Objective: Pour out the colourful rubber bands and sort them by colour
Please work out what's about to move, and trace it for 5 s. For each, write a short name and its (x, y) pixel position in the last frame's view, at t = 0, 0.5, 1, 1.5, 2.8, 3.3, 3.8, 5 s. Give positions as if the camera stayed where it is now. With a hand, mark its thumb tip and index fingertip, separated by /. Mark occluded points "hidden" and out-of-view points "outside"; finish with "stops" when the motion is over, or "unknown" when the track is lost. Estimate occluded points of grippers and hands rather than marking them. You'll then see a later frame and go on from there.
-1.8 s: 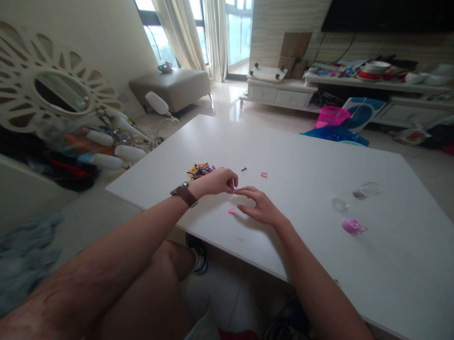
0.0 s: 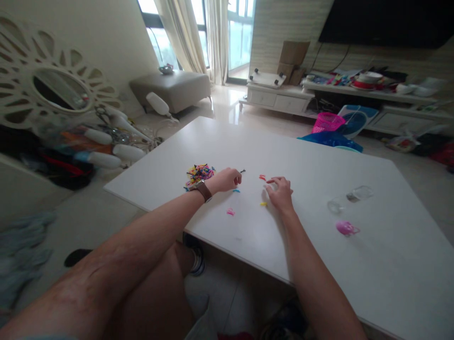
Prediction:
left hand: (234, 186)/(239, 186) (207, 179)/(210, 179) (210, 184)/(213, 182) (211, 174)/(214, 174) (235, 184)/(238, 181) (241, 185)/(242, 184) (244, 184)/(245, 182) (240, 185)/(241, 182)
right hand: (267, 186)/(266, 184) (268, 185)/(266, 184) (267, 185)/(266, 185) (267, 185)/(266, 185) (241, 199)/(237, 188) (242, 197)/(238, 188) (244, 194)/(241, 187) (251, 188)/(245, 189)

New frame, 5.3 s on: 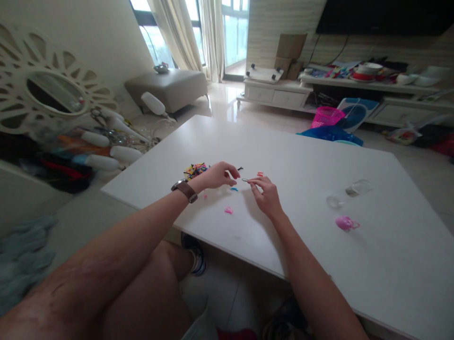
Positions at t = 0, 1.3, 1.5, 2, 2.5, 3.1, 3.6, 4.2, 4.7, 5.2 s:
black rubber band: (238, 179) (236, 169) (237, 168) (238, 168) (238, 168) (238, 168) (238, 168) hidden hidden hidden
yellow rubber band: (247, 181) (252, 184) (252, 183) (250, 186) (262, 200) (262, 202) (263, 204) hidden hidden hidden
pink rubber band: (205, 197) (205, 197) (205, 197) (205, 197) (205, 197) (205, 197) (206, 197) (229, 199) (235, 196) (233, 197)
left hand: (236, 184)/(239, 180) (239, 170)/(236, 164) (243, 173)/(241, 168) (240, 183)/(241, 181) (221, 177)/(223, 178) (210, 182)/(214, 181) (204, 197)/(205, 197) (228, 201)/(227, 199) (233, 199)/(236, 197) (231, 198)/(232, 199)
right hand: (251, 183)/(245, 183) (253, 185)/(250, 184) (253, 184)/(250, 183) (252, 186)/(250, 185) (266, 200)/(264, 201) (268, 207)/(261, 203) (264, 192)/(260, 189) (233, 201)/(235, 200) (239, 197)/(239, 200) (238, 198)/(238, 201)

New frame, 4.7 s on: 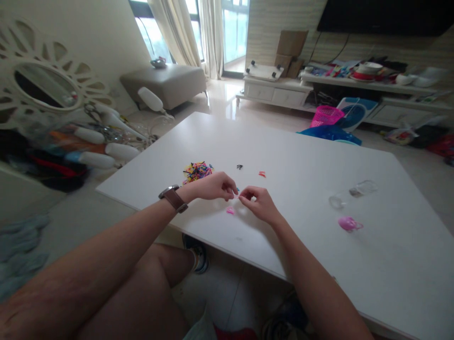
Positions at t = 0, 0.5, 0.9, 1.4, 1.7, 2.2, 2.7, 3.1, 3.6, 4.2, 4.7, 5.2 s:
pink rubber band: (237, 196) (236, 197) (238, 194) (241, 191) (241, 192) (241, 192) (239, 198) (234, 208) (233, 208) (231, 210) hidden hidden
black rubber band: hidden hidden hidden hidden hidden hidden hidden hidden hidden (208, 195) (231, 200) (236, 170)
left hand: (235, 200)/(237, 197) (233, 199)/(233, 199) (235, 194)/(235, 195) (240, 192)/(238, 193) (242, 193)/(238, 193) (242, 196)/(242, 193) (234, 199)/(231, 201) (219, 205)/(220, 204) (208, 194)/(208, 196) (204, 194)/(207, 196) (226, 201)/(229, 203) (233, 174)/(233, 173)
right hand: (240, 198)/(240, 200) (240, 198)/(240, 201) (241, 196)/(241, 199) (243, 193)/(244, 196) (243, 192)/(244, 195) (243, 192)/(244, 195) (241, 199)/(240, 202) (237, 209)/(237, 212) (237, 205)/(236, 207) (241, 201)/(238, 202) (234, 204)/(233, 204) (247, 192)/(244, 190)

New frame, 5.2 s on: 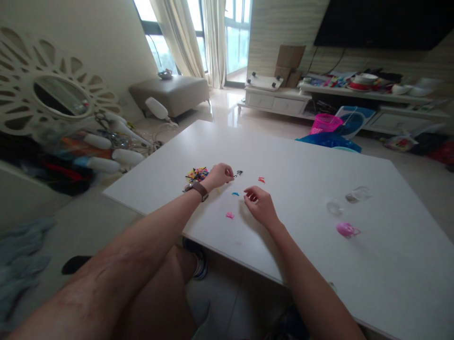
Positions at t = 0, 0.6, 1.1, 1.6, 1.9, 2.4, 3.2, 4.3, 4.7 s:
yellow rubber band: hidden hidden hidden (218, 192) (229, 194) (239, 199) (264, 207) (265, 209) hidden
left hand: (233, 180)/(233, 179) (240, 173)/(237, 171) (217, 187)/(221, 185) (215, 192)/(217, 194) (225, 194)/(226, 194) (236, 201)/(238, 200) (226, 193)/(228, 194) (208, 186)/(210, 188) (210, 180)/(211, 182)
right hand: (247, 197)/(244, 195) (248, 196)/(246, 197) (247, 197)/(246, 199) (274, 182)/(272, 183) (250, 193)/(250, 194) (242, 201)/(241, 202) (269, 207)/(264, 206) (266, 197)/(262, 198) (265, 197)/(261, 198)

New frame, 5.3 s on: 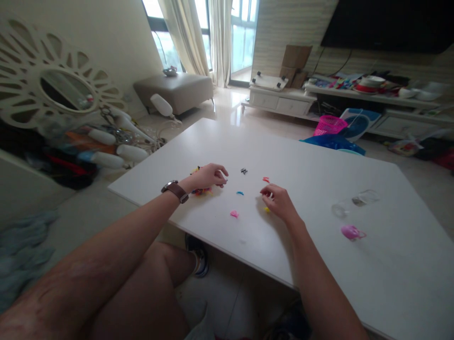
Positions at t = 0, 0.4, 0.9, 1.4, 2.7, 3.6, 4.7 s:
blue rubber band: (225, 182) (241, 194) (245, 191) (241, 191) (240, 191) hidden (240, 192)
pink rubber band: hidden hidden hidden hidden hidden (240, 201) (236, 212)
left hand: (227, 183)/(228, 180) (242, 197)/(242, 194) (242, 194)/(242, 190) (241, 192)/(242, 192) (236, 191)/(240, 188) (239, 205)/(247, 199) (205, 187)/(207, 188)
right hand: (264, 196)/(261, 197) (244, 198)/(243, 197) (250, 194)/(249, 194) (251, 193)/(250, 194) (252, 193)/(252, 193) (243, 202)/(240, 203) (239, 211)/(238, 211)

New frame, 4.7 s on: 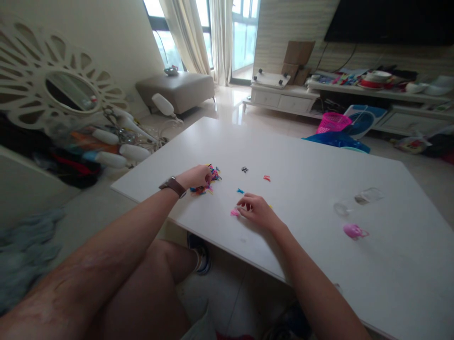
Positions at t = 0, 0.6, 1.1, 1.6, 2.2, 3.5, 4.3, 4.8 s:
pink rubber band: hidden hidden (225, 191) (241, 197) (236, 210) stops
black rubber band: hidden hidden (227, 190) (240, 196) (229, 186) (244, 170) stops
left hand: (205, 186)/(207, 186) (212, 178)/(210, 180) (230, 189)/(230, 188) (244, 200)/(245, 195) (228, 190)/(229, 184) (244, 170)/(242, 167) (214, 182)/(218, 180) (218, 180)/(218, 182)
right hand: (239, 209)/(238, 210) (241, 207)/(239, 210) (241, 200)/(240, 201) (243, 198)/(240, 198) (241, 210)/(239, 212) (244, 210)/(239, 209) (265, 186)/(263, 187) (282, 180)/(280, 180)

